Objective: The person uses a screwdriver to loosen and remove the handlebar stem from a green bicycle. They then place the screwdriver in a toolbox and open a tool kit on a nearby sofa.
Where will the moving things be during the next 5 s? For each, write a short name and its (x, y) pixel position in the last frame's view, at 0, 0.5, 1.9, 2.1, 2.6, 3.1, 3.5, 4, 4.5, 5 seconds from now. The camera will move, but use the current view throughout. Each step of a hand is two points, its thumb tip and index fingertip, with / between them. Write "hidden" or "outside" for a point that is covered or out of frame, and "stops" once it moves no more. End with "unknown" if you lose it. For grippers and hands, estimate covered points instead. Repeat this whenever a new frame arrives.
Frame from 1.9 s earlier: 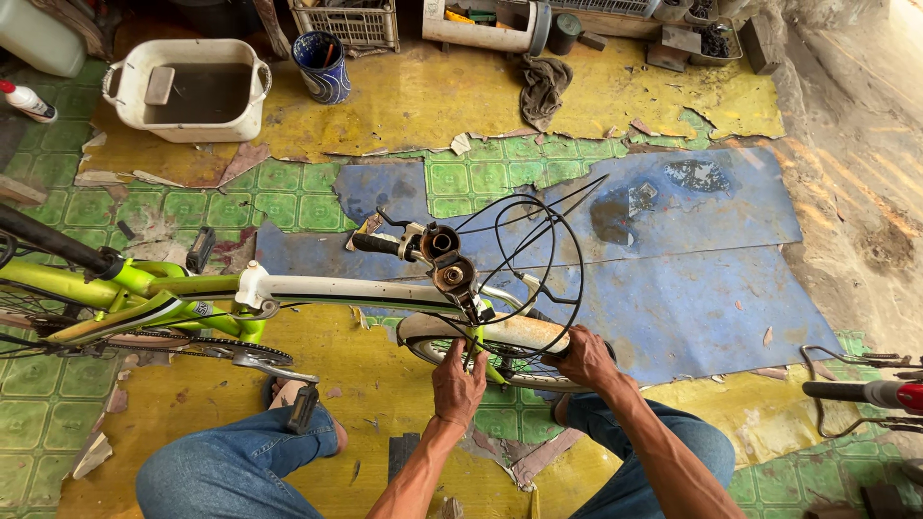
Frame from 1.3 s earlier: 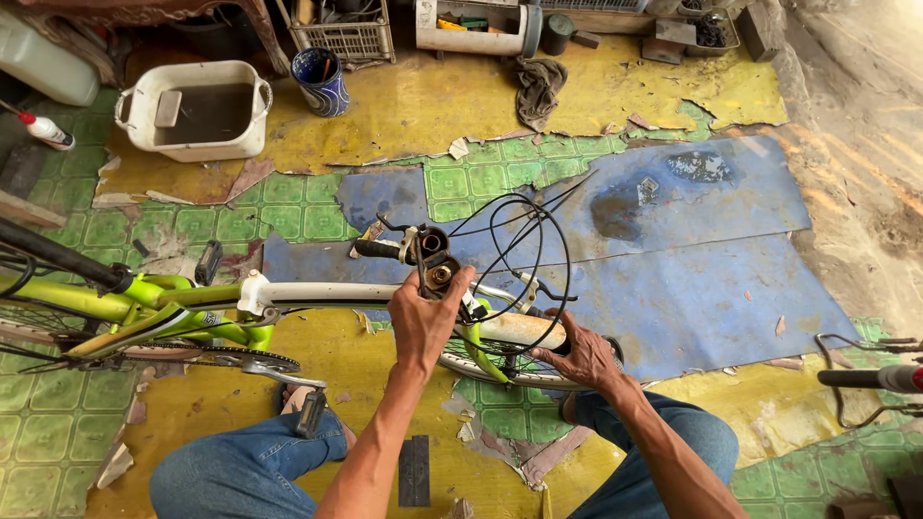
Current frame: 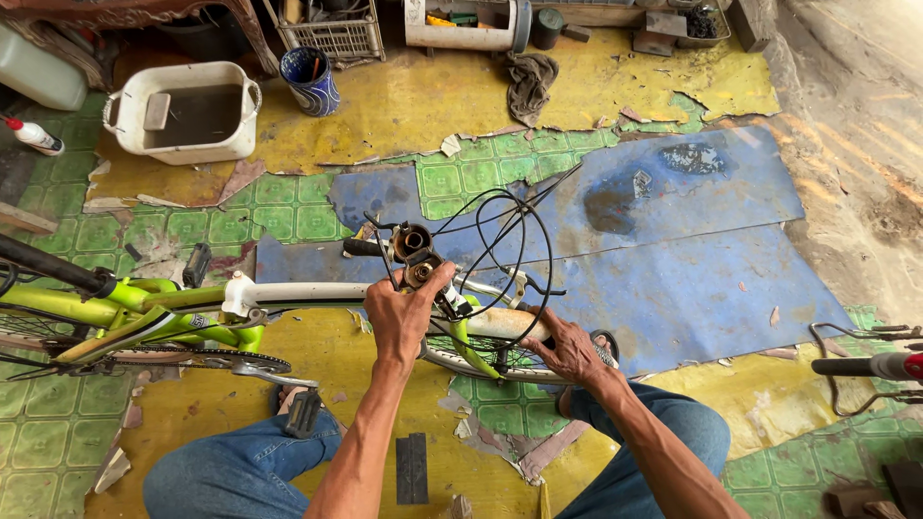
green and white folding bicycle: (245, 300) (244, 300) (242, 300) (242, 301) (235, 304) (235, 307) (234, 307) (233, 307) (236, 319) (236, 319)
screwdriver with yellow and black handle: (387, 267) (387, 267) (381, 301) (373, 301) (356, 309) (345, 314) (347, 316) (356, 319) (350, 375) (397, 427)
left hand: (445, 269)/(434, 279) (447, 270)/(434, 279) (403, 301)/(405, 288) (397, 302)/(397, 286) (372, 308)/(376, 294) (351, 317)/(357, 303) (350, 321)/(357, 306) (367, 320)/(371, 307) (361, 364)/(394, 355) (381, 402)/(422, 385)
right hand: (520, 340)/(528, 309) (519, 341)/(527, 310) (485, 351)/(505, 293) (482, 349)/(500, 289) (428, 340)/(452, 286) (371, 321)/(393, 293) (354, 318)/(374, 294) (388, 341)/(414, 290) (412, 429)/(424, 385) (412, 468)/(418, 439)

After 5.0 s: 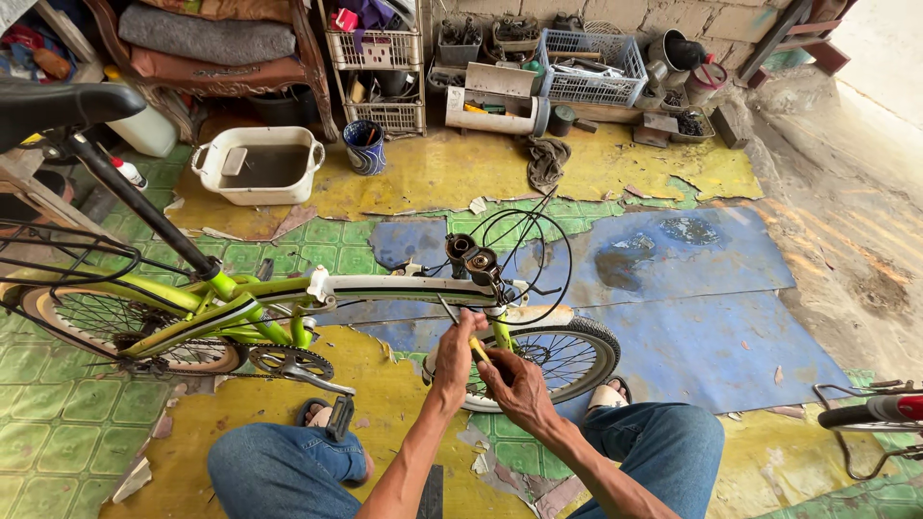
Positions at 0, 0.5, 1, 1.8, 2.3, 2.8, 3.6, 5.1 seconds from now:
screwdriver with yellow and black handle: (469, 337) (473, 363) (475, 379) (475, 369) (455, 367) (445, 365) (444, 372) (447, 380)
left hand: (463, 307)/(486, 313) (487, 346)/(494, 358) (493, 361)/(495, 376) (496, 365)/(491, 374) (473, 357)/(471, 378) (464, 359)/(462, 375) (460, 363)/(460, 382) (464, 378)/(465, 390)
right hand: (481, 365)/(481, 356) (482, 392)/(484, 379) (482, 407)/(483, 401) (487, 401)/(485, 392) (473, 407)/(476, 391) (459, 409)/(464, 398) (458, 413)/(463, 397) (460, 428)/(471, 405)

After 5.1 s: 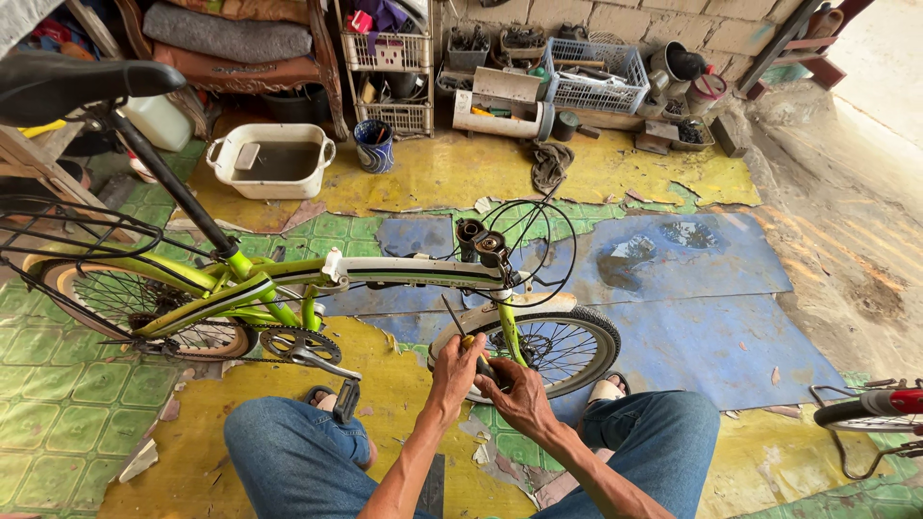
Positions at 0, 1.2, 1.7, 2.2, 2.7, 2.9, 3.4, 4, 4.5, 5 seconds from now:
screwdriver with yellow and black handle: (464, 337) (462, 257) (611, 204) (735, 136) (766, 128) (809, 97) (883, 49) (782, 31) outside outside
left hand: (481, 333)/(481, 348) (456, 231)/(462, 248) (597, 170)/(605, 191) (717, 111)/(747, 131) (756, 113)/(782, 140) (796, 66)/(812, 99) (863, 23)/(874, 45) (779, 9)/(784, 29) outside outside
right hand: (477, 379)/(486, 363) (524, 277)/(523, 273) (707, 197)/(689, 200) (807, 108)/(777, 120) (780, 122)/(758, 126) (819, 89)/(787, 97) (904, 31)/(862, 43) outside/(804, 8) outside outside

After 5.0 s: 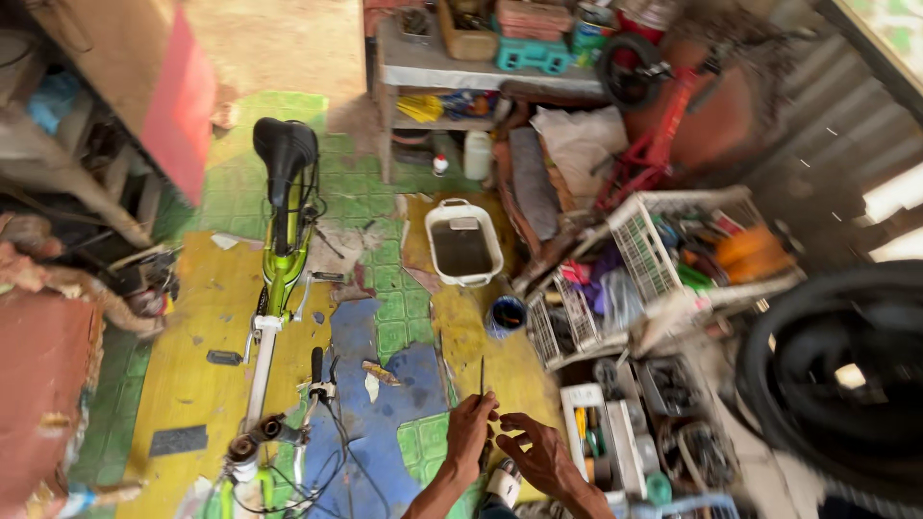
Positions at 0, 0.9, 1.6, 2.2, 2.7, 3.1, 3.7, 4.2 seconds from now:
screwdriver with yellow and black handle: (483, 399) (470, 262) (402, 180) (418, 86) (429, 53) (401, 20) (397, 12) (397, 7)
worn pinkish-brown tool case: (535, 14) (535, 14) (535, 14) (535, 14) (535, 14) (535, 14) (533, 24) (512, 45)
left hand: (490, 394)/(497, 409) (470, 238)/(475, 249) (411, 174)/(412, 184) (428, 79)/(430, 90) (439, 40)/(438, 55) (412, 10)/(410, 25) (406, 8)/(402, 15) (407, 3)/(402, 7)
right hand: (503, 439)/(504, 421) (496, 280)/(490, 271) (431, 181)/(433, 180) (457, 99)/(457, 99) (500, 51)/(505, 56) outside/(523, 25) (511, 8)/(552, 25) (499, 35)/(528, 43)

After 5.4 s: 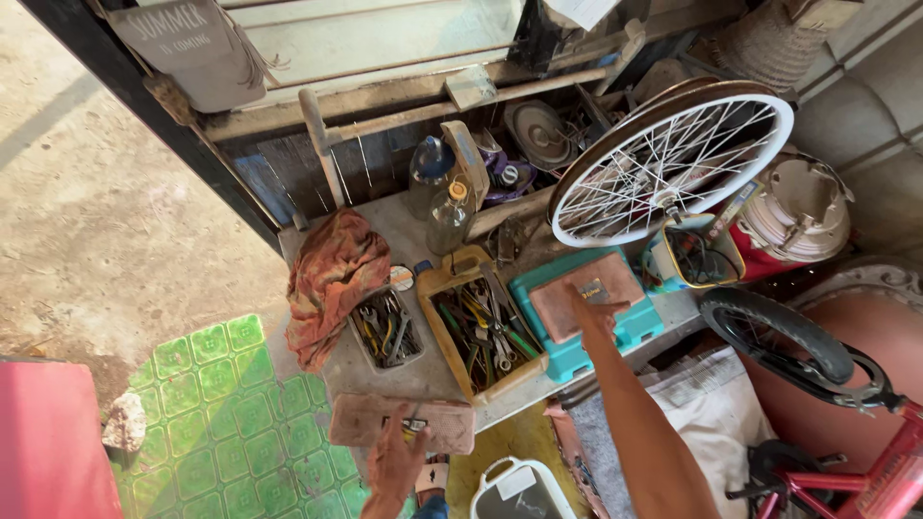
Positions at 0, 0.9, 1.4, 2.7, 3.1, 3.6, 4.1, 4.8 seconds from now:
screwdriver with yellow and black handle: hidden (553, 385) outside outside outside outside outside outside
brown tool case with dark and yellow label: (587, 296) (582, 405) outside outside outside outside outside outside
left hand: (429, 428)/(404, 403) (589, 397)/(564, 401) outside outside outside outside outside outside
right hand: (563, 280)/(640, 306) (559, 405)/(653, 373) outside outside outside outside outside outside

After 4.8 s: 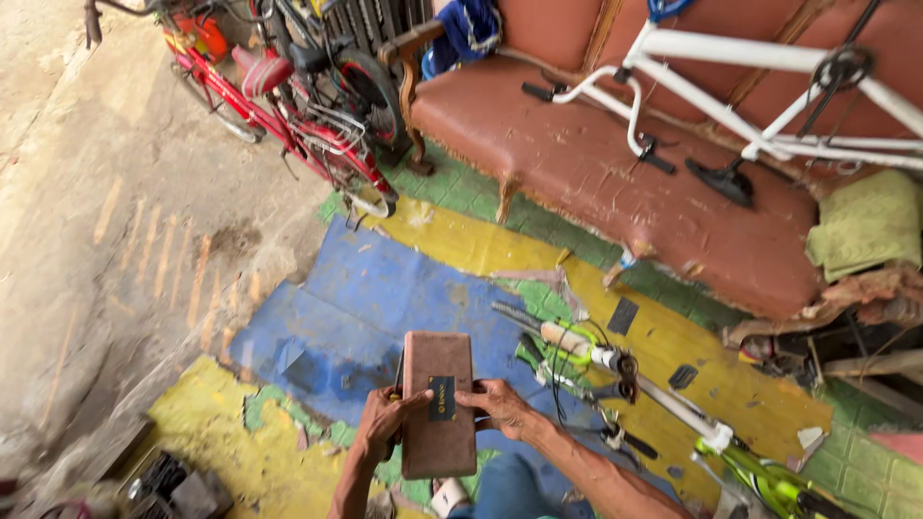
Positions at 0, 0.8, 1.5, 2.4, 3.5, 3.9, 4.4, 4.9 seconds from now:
screwdriver with yellow and black handle: (397, 389) (434, 185) (578, 72) (707, 158) (647, 298) (592, 262) (584, 201) (556, 168)
brown tool case with dark and yellow label: (438, 404) (460, 207) (576, 108) (672, 180) (606, 281) (563, 241) (568, 177) (577, 113)
left hand: (428, 393)/(422, 397) (454, 196)/(443, 206) (583, 87)/(572, 95) (689, 171)/(684, 167) (627, 275)/(626, 288) (579, 237)/(573, 249) (578, 179)/(582, 192) (560, 154)/(560, 162)
right hand: (457, 394)/(452, 391) (475, 196)/(478, 191) (586, 111)/(587, 128) (674, 191)/(664, 209) (584, 277)/(572, 284) (543, 234)/(531, 236) (556, 168)/(545, 168) (572, 110)/(564, 111)

